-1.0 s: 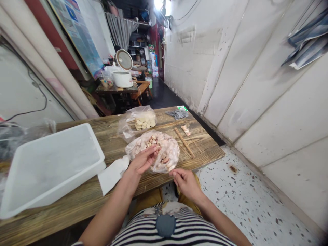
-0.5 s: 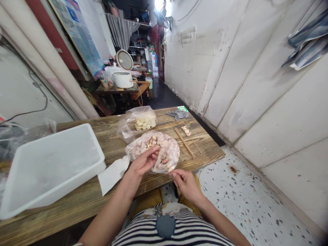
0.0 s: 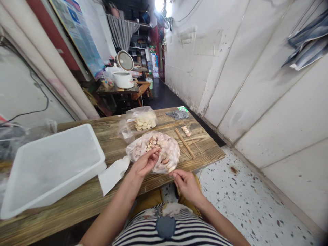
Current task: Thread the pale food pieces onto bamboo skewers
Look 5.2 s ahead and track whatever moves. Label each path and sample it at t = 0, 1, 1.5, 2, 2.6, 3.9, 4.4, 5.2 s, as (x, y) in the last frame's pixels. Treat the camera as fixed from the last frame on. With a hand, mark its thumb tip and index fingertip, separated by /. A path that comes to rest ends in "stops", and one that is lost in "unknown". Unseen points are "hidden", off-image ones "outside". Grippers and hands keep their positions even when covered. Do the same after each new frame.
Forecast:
pale food piece: (158, 149) (161, 153) (158, 149) (158, 151) (166, 159) hidden hidden hidden
left hand: (156, 150)/(158, 147) (160, 152)/(160, 150) (155, 147)/(158, 144) (155, 149)/(160, 147) (163, 157)/(168, 154) (157, 147)/(158, 144) (156, 149)/(157, 146) (155, 148)/(155, 146)
right hand: (173, 174)/(170, 180) (174, 175)/(169, 179) (172, 172)/(167, 177) (172, 174)/(167, 179) (172, 175)/(168, 180) (175, 170)/(171, 174) (172, 173)/(169, 179) (172, 174)/(169, 180)

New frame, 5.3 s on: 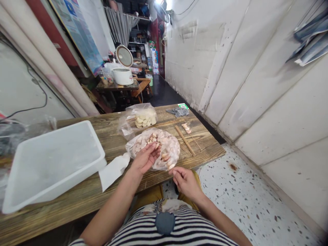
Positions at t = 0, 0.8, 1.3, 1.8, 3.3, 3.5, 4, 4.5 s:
bamboo skewer with pale food pieces: (168, 162) (170, 160) (168, 162) (168, 162) (167, 163) (167, 163) (167, 162) (179, 147)
pale food piece: (157, 145) (160, 148) (159, 146) (159, 146) (158, 145) (158, 146) (161, 151) hidden
left hand: (156, 145)/(156, 143) (160, 148)/(164, 146) (156, 146)/(159, 146) (156, 146)/(158, 146) (155, 146)/(158, 144) (155, 148)/(158, 144) (158, 152)/(163, 148) (154, 154)/(153, 149)
right hand: (173, 171)/(169, 176) (174, 169)/(170, 174) (173, 171)/(169, 176) (173, 171)/(170, 177) (173, 173)/(168, 177) (173, 173)/(169, 177) (172, 171)/(168, 175) (182, 157)/(178, 157)

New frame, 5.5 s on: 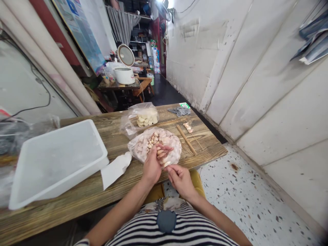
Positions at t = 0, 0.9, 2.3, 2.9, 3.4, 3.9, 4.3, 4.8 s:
bamboo skewer with pale food pieces: (164, 159) (164, 159) (172, 158) (168, 162) stops
pale food piece: hidden hidden (156, 143) (161, 147) stops
right hand: (168, 168)/(165, 175) (169, 170)/(166, 179) (176, 167)/(172, 171) (173, 170)/(170, 176) stops

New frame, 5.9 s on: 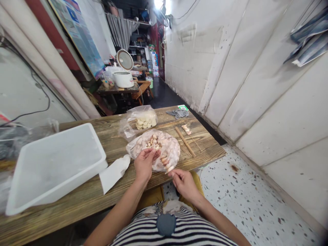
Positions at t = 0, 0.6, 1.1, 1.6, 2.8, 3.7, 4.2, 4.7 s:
bamboo skewer with pale food pieces: (167, 164) (167, 164) (167, 159) (166, 161) (187, 130) stops
thin bamboo skewer: hidden hidden hidden hidden (197, 146) (197, 146) (197, 146) (189, 143)
left hand: (156, 150)/(153, 150) (158, 152)/(157, 151) (158, 151)/(157, 149) (162, 152)/(161, 151) (142, 176)/(142, 173) (142, 171)/(142, 179) stops
right hand: (172, 173)/(169, 179) (173, 174)/(170, 181) (171, 168)/(171, 178) (172, 171)/(169, 178) (206, 136)/(205, 139) (209, 138)/(205, 139) (187, 153)/(186, 152) (177, 148)/(180, 148)

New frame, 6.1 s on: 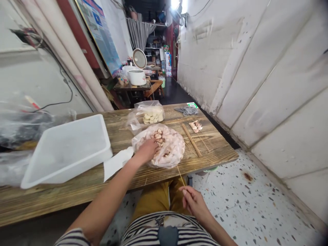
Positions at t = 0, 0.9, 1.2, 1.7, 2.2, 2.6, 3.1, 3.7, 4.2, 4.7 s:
thin bamboo skewer: (182, 180) (182, 169) (170, 163) (171, 159) (172, 174) (174, 170) (180, 190) (174, 169) (173, 171) (171, 172)
pale food piece: hidden (156, 138) (157, 143) (146, 139) (155, 155) (159, 157) (166, 158) (164, 158) (161, 155) (164, 155)
left hand: (160, 148)/(159, 150) (158, 141)/(160, 138) (158, 147)/(156, 143) (148, 142)/(149, 138) (157, 159)/(160, 155) (160, 158)/(159, 155) (166, 160)/(165, 159) (163, 158)/(163, 155) (157, 156)/(164, 154) (160, 158)/(164, 153)
right hand: (183, 190)/(178, 191) (184, 178)/(178, 169) (173, 170)/(167, 160) (169, 154)/(165, 154) (172, 175)/(166, 175) (167, 171)/(167, 165) (167, 164)/(167, 170) (179, 177)/(172, 169) (177, 184)/(169, 173) (176, 182)/(167, 176)

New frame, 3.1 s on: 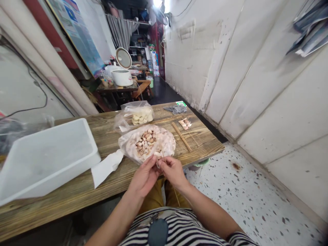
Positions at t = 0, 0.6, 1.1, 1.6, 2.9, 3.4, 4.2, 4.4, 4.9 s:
thin bamboo skewer: (172, 183) (165, 165) (164, 167) (162, 167) (162, 168) (162, 169) (166, 168) (167, 170) (169, 169)
pale food piece: (157, 155) (155, 155) (151, 153) (154, 153) (153, 153) (155, 155) (166, 162) (165, 163) (170, 165)
left hand: (157, 156)/(156, 156) (154, 155)/(154, 153) (148, 154)/(154, 152) (151, 155)/(154, 150) (150, 156)/(152, 150) (152, 158)/(153, 152) (162, 163)/(165, 159) (163, 165)/(166, 161) (141, 148)/(143, 148)
right hand: (158, 161)/(158, 167) (170, 171)/(163, 165) (168, 177)/(160, 168) (167, 176)/(159, 171) (167, 176)/(159, 172) (167, 177)/(162, 183) (167, 171)/(163, 177) (169, 174)/(165, 181) (171, 170)/(168, 176)

